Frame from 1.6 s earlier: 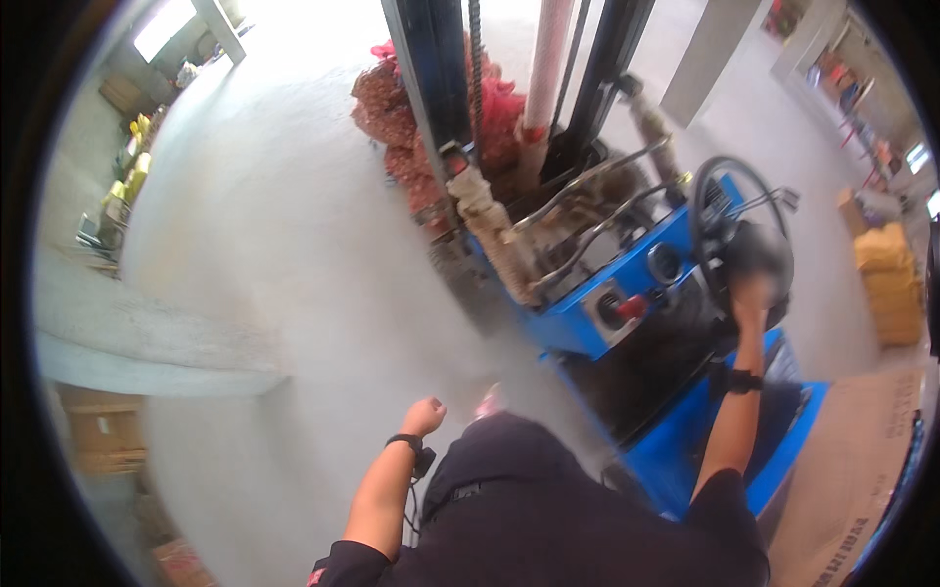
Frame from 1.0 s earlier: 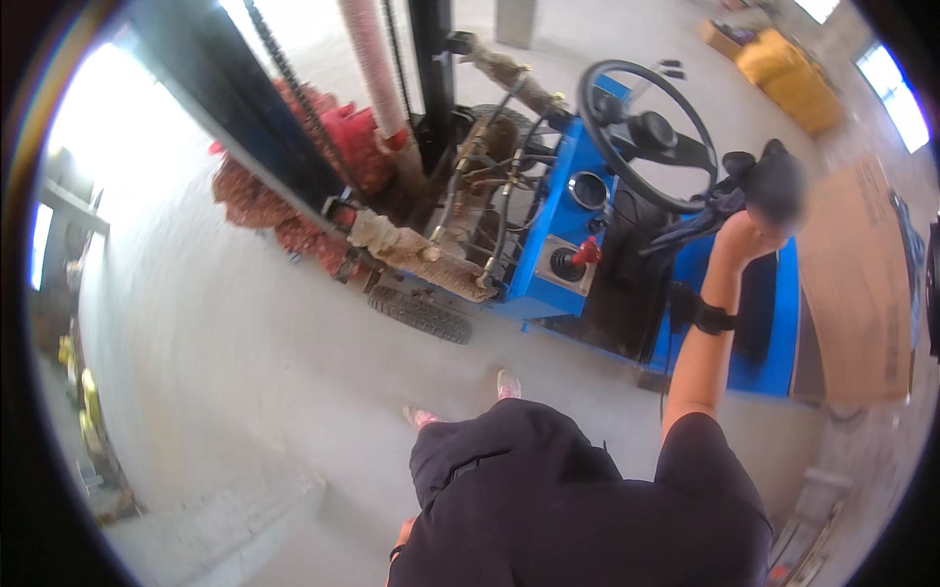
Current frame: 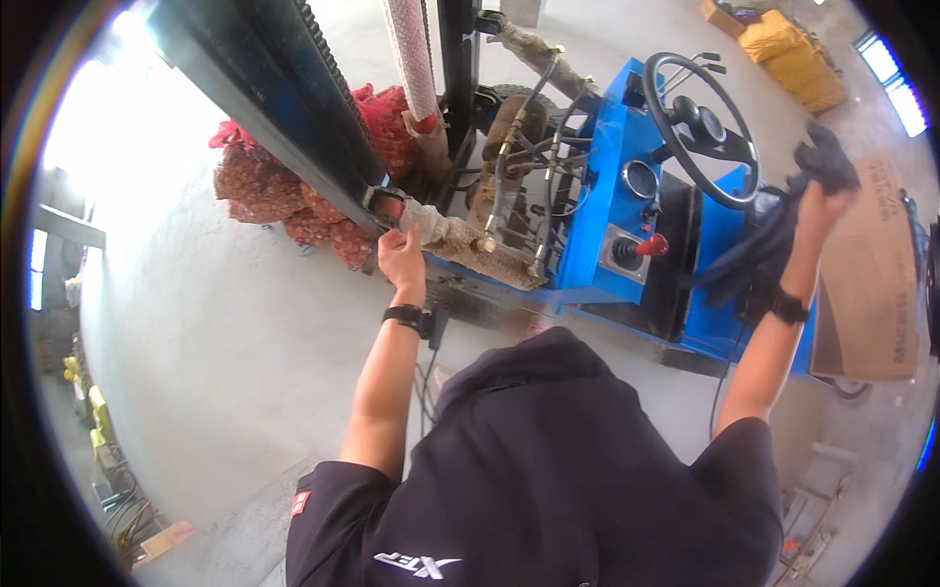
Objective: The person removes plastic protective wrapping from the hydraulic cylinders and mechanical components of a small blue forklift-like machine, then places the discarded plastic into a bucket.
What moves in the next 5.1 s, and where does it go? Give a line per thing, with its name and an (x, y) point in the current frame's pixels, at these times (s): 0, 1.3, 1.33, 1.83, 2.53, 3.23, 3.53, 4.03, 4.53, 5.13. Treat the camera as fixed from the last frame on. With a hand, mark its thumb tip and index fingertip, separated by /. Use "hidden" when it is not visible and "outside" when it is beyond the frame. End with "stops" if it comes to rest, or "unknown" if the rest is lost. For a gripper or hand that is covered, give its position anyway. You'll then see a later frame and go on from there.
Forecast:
dark gray cloth: (778, 223) (702, 216) stops
dirty bubble wrap sheet: (463, 242) (437, 231) (437, 232) (458, 240) (459, 239) (454, 254) (456, 250) (460, 247) (457, 241) (450, 251)
left hand: (411, 228)/(397, 233) (427, 264)/(423, 264) (427, 264)/(424, 264) (426, 235)/(424, 241) (431, 248)/(428, 251) (417, 251)/(418, 247) (420, 246)/(419, 242) (423, 239)/(420, 240) (422, 244)/(415, 235) (423, 255)/(419, 250)
right hand: (799, 163)/(805, 144) (418, 245)/(437, 248) (420, 244)/(438, 247) (427, 246)/(438, 250) (428, 258)/(435, 260) (436, 238)/(429, 239) (425, 232)/(427, 232) (426, 226)/(427, 226) (423, 214)/(422, 216) (443, 238)/(428, 240)

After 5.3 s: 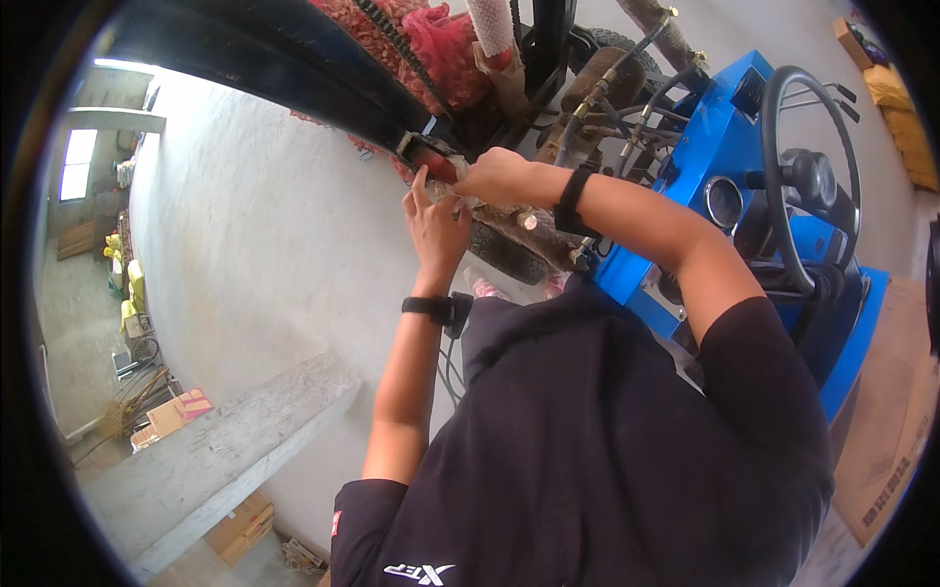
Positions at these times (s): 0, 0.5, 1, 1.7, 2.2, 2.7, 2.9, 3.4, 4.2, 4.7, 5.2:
left hand: (463, 205)/(459, 193) (468, 211)/(466, 202) (461, 215)/(455, 213) (455, 235)/(447, 226) (479, 208)/(474, 196) (483, 208)/(482, 201) (479, 210)/(478, 202) (469, 229)/(467, 226) (482, 217)/(481, 204) (485, 220)/(485, 211) (495, 218)/(489, 208)
right hand: (476, 192)/(466, 192) (479, 190)/(474, 194) (468, 190)/(464, 189) (477, 187)/(467, 185) (487, 195)/(484, 189) (493, 204)/(488, 199) (494, 202)/(492, 198) (512, 179)/(502, 181) (499, 213)/(494, 205) (505, 203)/(502, 200) (502, 203)/(501, 201)

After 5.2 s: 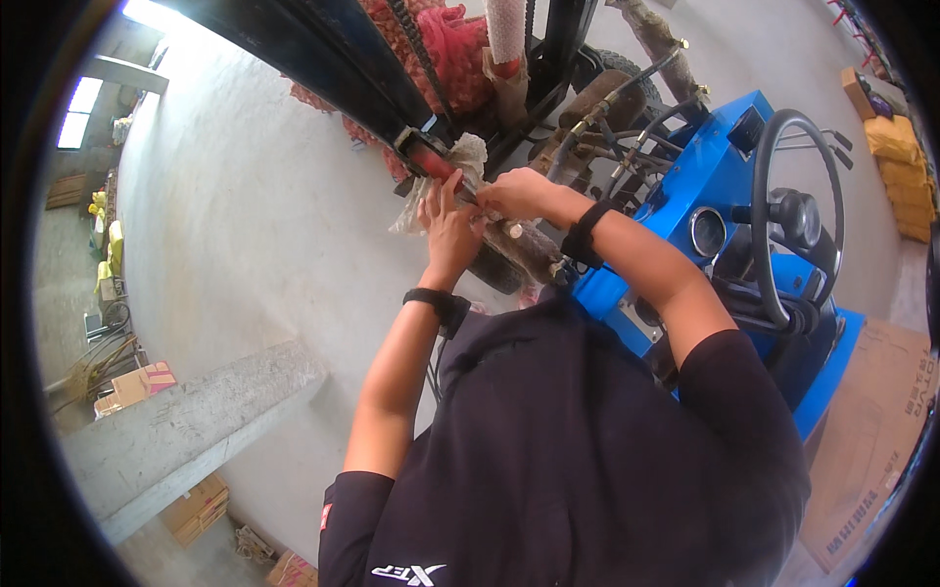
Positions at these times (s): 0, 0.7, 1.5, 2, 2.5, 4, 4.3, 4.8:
dirty bubble wrap sheet: (489, 223) (487, 221) (493, 232) (494, 238) (504, 238) (491, 223) (494, 219) (513, 230)
left hand: (482, 222)/(477, 212) (485, 243)/(478, 232) (489, 245)/(487, 242) (494, 252)/(487, 245) (497, 254)/(498, 250) (505, 246)/(501, 240) (514, 245)/(513, 243) (510, 252)/(509, 249)
right hand: (491, 209)/(490, 207) (507, 200)/(500, 200) (522, 206)/(521, 204) (525, 199)/(527, 199) (553, 221)/(556, 216) (523, 228)/(528, 224) (528, 221)/(535, 224) (536, 219)/(536, 219)

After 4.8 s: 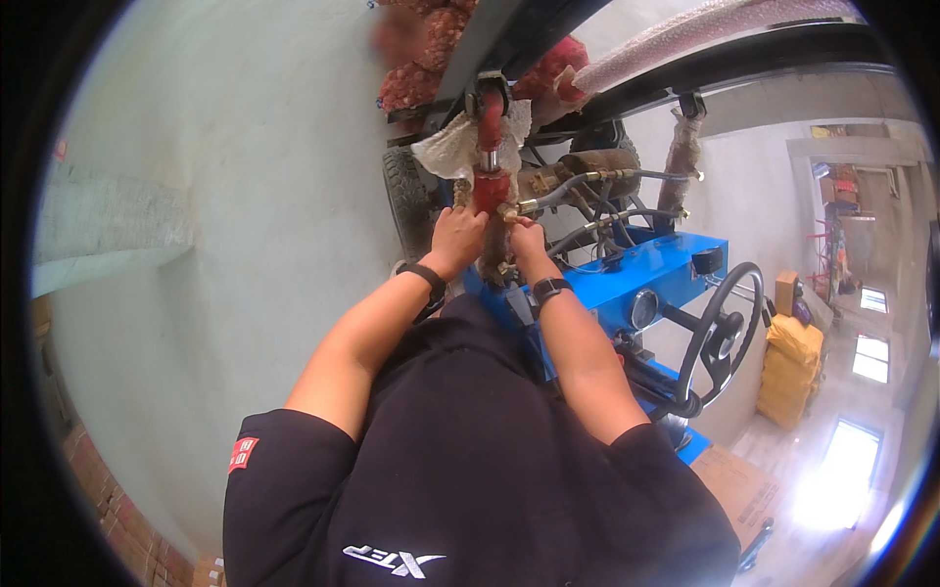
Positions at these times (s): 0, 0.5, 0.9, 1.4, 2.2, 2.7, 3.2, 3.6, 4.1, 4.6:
dirty bubble wrap sheet: (488, 213) (491, 214) (490, 215) (485, 212) (486, 216) (488, 211) (489, 210) (483, 211) (483, 232) (476, 207)
left hand: (479, 229)/(479, 226) (496, 231)/(491, 224) (490, 232)/(491, 230) (492, 231)/(489, 229) (492, 231)/(487, 232) (490, 234)/(487, 233) (493, 235)/(487, 235) (490, 238)/(488, 236) (472, 246)/(464, 245) (502, 258)/(498, 237)
right hand: (508, 218)/(506, 217) (508, 222)/(508, 224) (500, 219)/(500, 229) (504, 219)/(503, 224) (506, 217)/(505, 223) (499, 218)/(504, 227) (497, 214)/(507, 234) (492, 218)/(496, 235) (515, 223)/(525, 230) (495, 247)/(509, 238)

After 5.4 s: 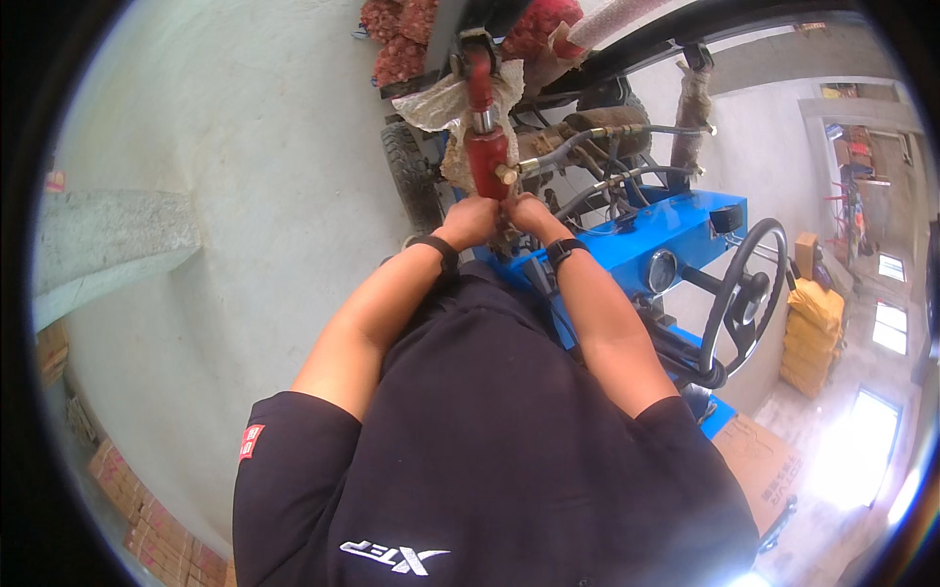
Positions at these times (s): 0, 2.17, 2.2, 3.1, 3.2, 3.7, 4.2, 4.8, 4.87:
dirty bubble wrap sheet: (468, 175) (472, 174) (468, 176) (466, 170) (465, 169) (478, 177) (483, 171) (444, 158) (444, 158)
left hand: (495, 223)/(491, 220) (496, 245)/(494, 242) (496, 244)/(494, 242) (501, 249)/(496, 238) (501, 246)/(495, 234) (491, 256)/(494, 254) (483, 257)/(485, 254) (443, 254)/(443, 237) (409, 253)/(409, 235)
right hand: (498, 209)/(506, 211) (511, 229)/(531, 216) (512, 230)/(530, 216) (523, 220)/(542, 210) (520, 222)/(536, 212) (520, 224)/(534, 212) (531, 213)/(542, 203) (460, 272)/(463, 277) (452, 269)/(452, 278)

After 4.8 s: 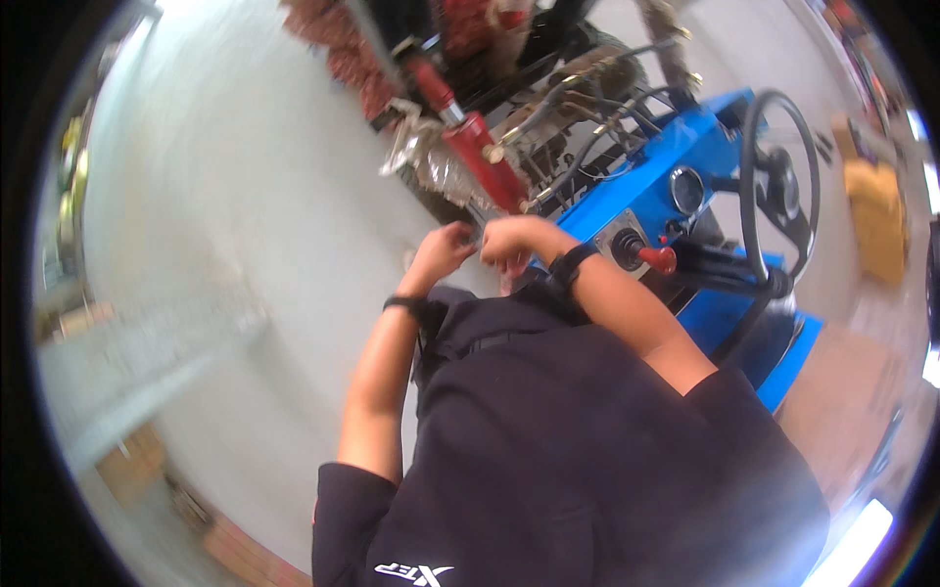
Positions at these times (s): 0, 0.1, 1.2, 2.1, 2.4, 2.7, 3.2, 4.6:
dirty bubble wrap sheet: (438, 164) (438, 164) (452, 189) (512, 198) (513, 203) (512, 200) (485, 199) (517, 257)
left hand: (473, 251)/(469, 235) (443, 261)/(439, 245) (444, 231)/(446, 224) (514, 214)/(507, 213) (510, 209)/(500, 212) (511, 209)/(503, 213) (485, 234)/(483, 229) (446, 210)/(444, 207)
right hand: (489, 261)/(496, 265) (483, 262)/(488, 270) (508, 223)/(507, 230) (486, 213)/(490, 218) (481, 216)/(484, 220) (475, 216)/(481, 219) (501, 216)/(491, 224) (475, 342)/(465, 351)

